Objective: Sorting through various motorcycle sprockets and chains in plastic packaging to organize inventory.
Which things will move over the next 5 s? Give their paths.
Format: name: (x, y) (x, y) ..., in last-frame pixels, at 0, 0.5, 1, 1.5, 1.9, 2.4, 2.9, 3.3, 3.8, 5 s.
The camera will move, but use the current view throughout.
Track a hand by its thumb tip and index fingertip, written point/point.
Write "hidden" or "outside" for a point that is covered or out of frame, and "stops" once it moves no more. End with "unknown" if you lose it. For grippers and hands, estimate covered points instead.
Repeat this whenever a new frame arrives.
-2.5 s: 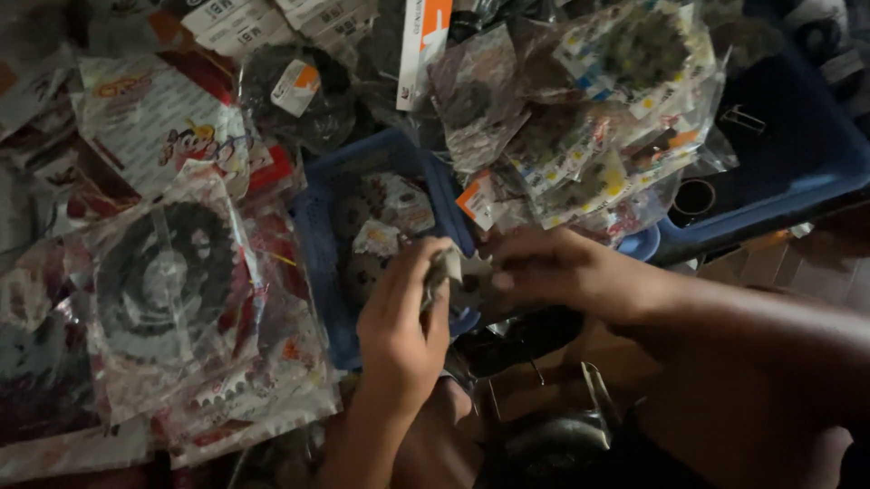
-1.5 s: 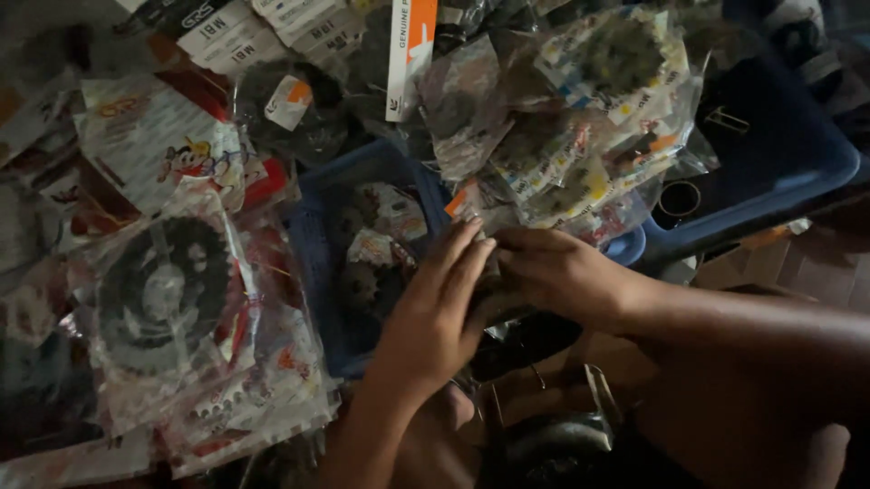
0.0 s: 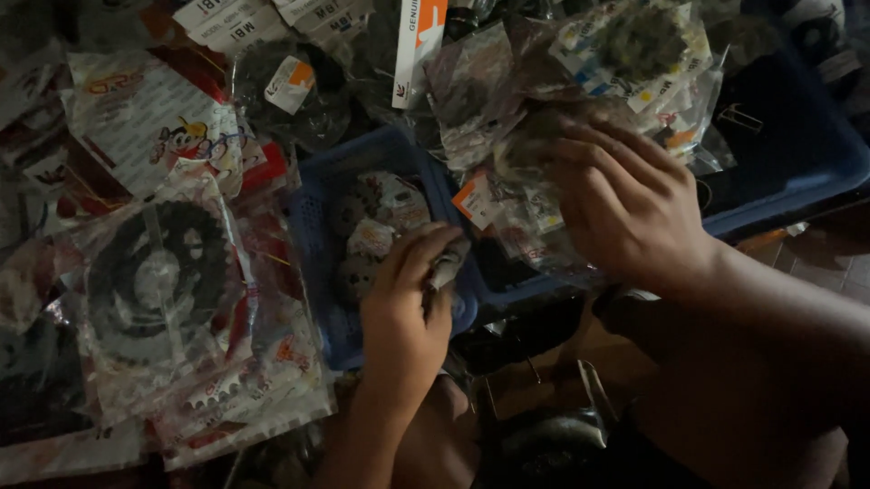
crumpled grey wiping rag: (444, 264) (501, 275) (535, 262) (511, 238) (466, 233) (526, 246) (496, 215) (553, 265) (440, 244) (479, 284)
small sprocket in blue, white and yellow packet: (537, 147) (516, 206) (535, 239) (528, 248) (508, 253) (516, 225) (518, 249) (515, 227) (496, 255) (499, 235)
left hand: (446, 277)/(450, 232) (502, 284)/(500, 225) (506, 264)/(519, 202) (479, 249)/(481, 198) (465, 258)/(448, 216) (525, 277)/(501, 213) (478, 254)/(472, 203) (537, 297)/(534, 263) (456, 266)/(435, 242) (477, 285)/(477, 244)
right hand: (565, 175)/(559, 160) (532, 230)/(529, 216) (528, 272)/(502, 231) (541, 292)/(519, 248) (521, 235)/(504, 239) (526, 261)/(504, 229) (518, 241)/(502, 205) (541, 189)/(505, 220) (543, 277)/(515, 230) (553, 205)/(483, 208)

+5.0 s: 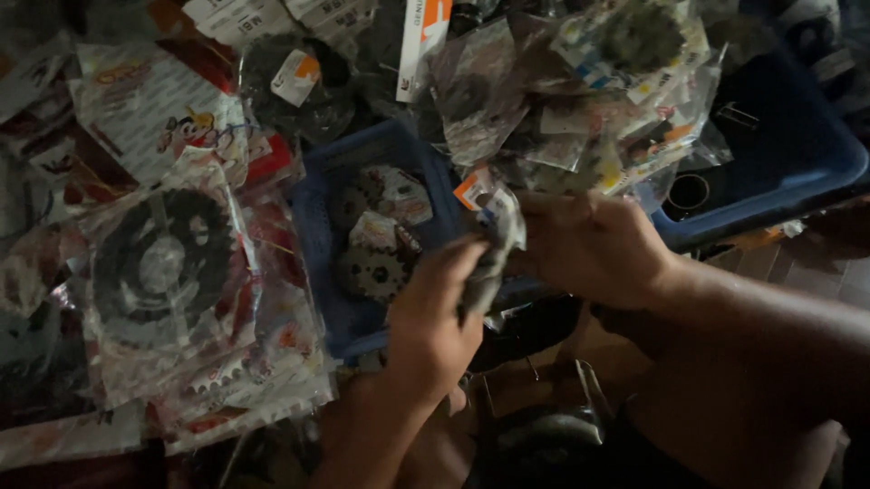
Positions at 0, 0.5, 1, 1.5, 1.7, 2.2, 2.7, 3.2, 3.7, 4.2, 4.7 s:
crumpled grey wiping rag: (480, 283) (448, 331) (459, 246) (513, 251) (466, 229) (476, 250) (498, 272) (406, 296) (440, 274) stops
small sprocket in blue, white and yellow packet: (500, 234) (486, 242) (481, 239) (474, 235) (483, 249) (491, 256) (490, 247) (380, 244) (393, 249) stops
left hand: (478, 284)/(478, 243) (490, 293)/(458, 296) (453, 253)/(432, 203) (499, 270)/(505, 211) (465, 248)/(464, 195) (470, 263)/(483, 208) (503, 308)/(507, 240) (392, 262)/(401, 248) (429, 288)/(427, 253) (456, 275)/(448, 255) (473, 271)/(439, 247)
right hand: (554, 204)/(485, 207) (508, 260)/(491, 251) (502, 274)/(487, 257) (524, 281)/(501, 262) (507, 277)/(487, 262) (511, 281)/(492, 268) (526, 274)/(490, 248) (534, 281)/(500, 252) (615, 135)/(622, 74) (643, 89)/(665, 33) (660, 75)/(676, 36)

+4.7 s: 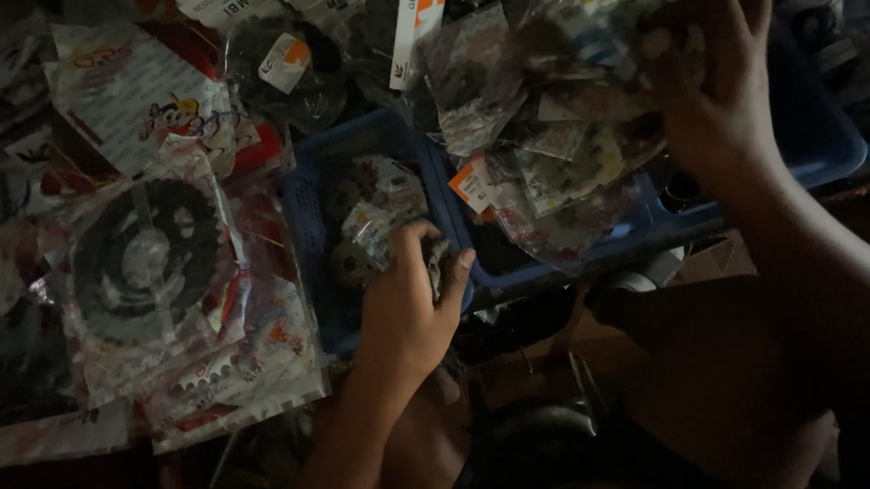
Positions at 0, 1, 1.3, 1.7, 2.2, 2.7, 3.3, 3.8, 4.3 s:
crumpled grey wiping rag: (434, 265) (515, 257) (541, 255) hidden hidden hidden hidden hidden hidden
sprocket in MBT packet with yellow sticker: (632, 30) (506, 222) (509, 214) (511, 217) (490, 200) (491, 205) (500, 219) stops
left hand: (469, 256)/(434, 232) (451, 258)/(477, 204) (531, 265)/(521, 196) (499, 244)/(497, 187) (515, 252)/(520, 195) (532, 269)/(544, 225) (491, 243)/(504, 200) (499, 278)/(516, 246) (509, 270)/(513, 226)
right hand: (665, 53)/(682, 11) (537, 256)/(523, 200) (537, 170)/(490, 194) (537, 166)/(476, 186) (533, 166)/(478, 186) (546, 164)/(502, 194) (545, 159)/(483, 182) (536, 175)/(487, 190) (519, 181)/(480, 211)

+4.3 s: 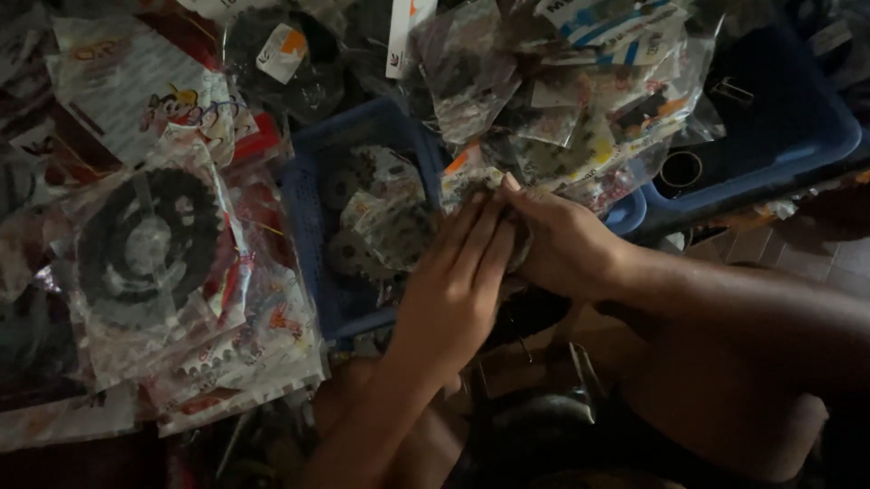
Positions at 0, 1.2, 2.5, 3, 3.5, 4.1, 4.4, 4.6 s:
crumpled grey wiping rag: hidden hidden (469, 236) hidden hidden hidden (378, 243) (381, 236)
sprocket in MBT packet with yellow sticker: (489, 211) (463, 238) (449, 231) (480, 222) (475, 219) (391, 216) (394, 210) (383, 202)
left hand: (502, 266)/(506, 223) (438, 232)/(432, 180) (466, 266)/(470, 192) (474, 256)/(484, 199) (457, 255)/(473, 199) (372, 230)/(343, 197) (372, 244)/(362, 194) (380, 250)/(374, 199)
right hand: (511, 179)/(474, 208) (501, 227)/(483, 216) (486, 252)/(466, 210) (506, 215)/(501, 227) (518, 204)/(510, 213) (550, 193)/(536, 165) (581, 142)/(590, 79) (598, 122)/(618, 62)

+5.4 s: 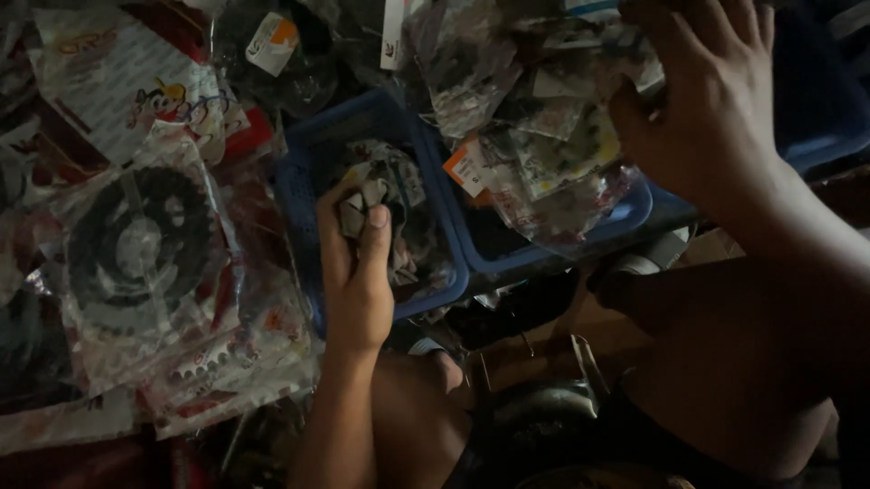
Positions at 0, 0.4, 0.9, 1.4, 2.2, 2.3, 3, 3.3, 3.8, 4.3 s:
crumpled grey wiping rag: (360, 208) (382, 210) (414, 206) (451, 210) (503, 204) (505, 202) (505, 173) (504, 178) hidden hidden
sprocket in blue-striped MBT packet: (598, 14) (599, 25) (603, 20) (505, 204) (522, 198) (523, 196) (512, 194) (515, 191) (489, 213) (488, 215)
left hand: (375, 211)/(367, 177) (397, 214)/(399, 193) (432, 214)/(428, 184) (464, 218)/(442, 174) (494, 216)/(486, 139) (501, 217)/(493, 139) (486, 233)/(493, 156) (481, 248)/(493, 165) (495, 279)/(510, 224) (483, 270)/(502, 222)
right hand: (650, 78)/(644, 26) (614, 81)/outside (612, 72)/(616, 49) (523, 170)/(510, 164) (545, 138)/(489, 169) (543, 132)/(486, 159) (527, 186)/(499, 163) (532, 198)/(513, 189) (518, 179)/(493, 206) (523, 175)/(489, 206)

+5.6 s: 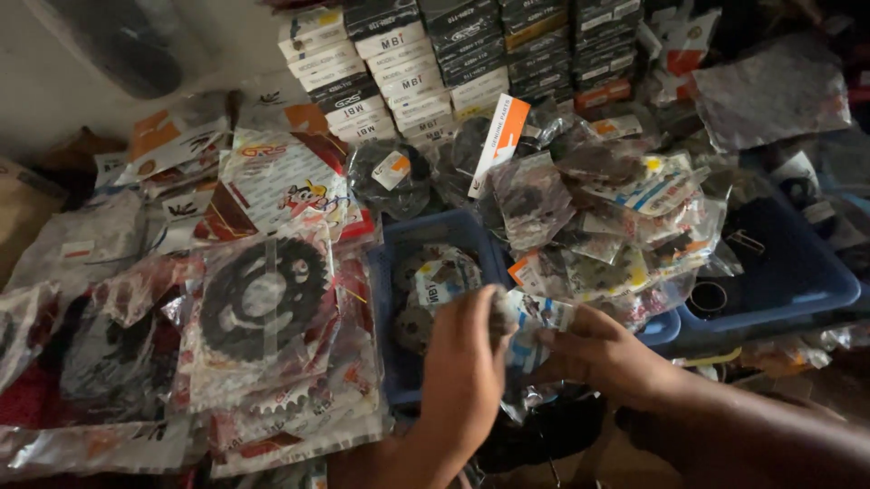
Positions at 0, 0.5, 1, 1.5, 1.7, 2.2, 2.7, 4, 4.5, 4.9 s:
crumpled grey wiping rag: (500, 319) (549, 337) (467, 305) (486, 318) (505, 324) (522, 339) (522, 340) (525, 343) (515, 336) (525, 322)
sprocket in blue-striped MBT packet: (533, 333) (535, 333) (446, 286) (438, 298) stops
sprocket in dusty MBT packet: (602, 163) (602, 163) (602, 163) (602, 163) (602, 163) (602, 163) (614, 166) (605, 189) (573, 320) (561, 313)
left hand: (516, 333)/(493, 293) (526, 368)/(547, 315) (453, 332)/(460, 295) (479, 331)/(486, 298) (517, 338)/(505, 308) (537, 354)/(518, 320) (540, 355)/(520, 322) (535, 356)/(520, 318) (523, 352)/(520, 300) (526, 351)/(528, 293)
right hand: (549, 336)/(527, 328) (570, 351)/(541, 324) (584, 328)/(569, 288) (617, 283)/(617, 230) (617, 270)/(633, 208) (626, 221)/(647, 174) (613, 217)/(619, 180) (633, 210)/(624, 206) (595, 285)/(595, 280) (585, 318)/(564, 292)

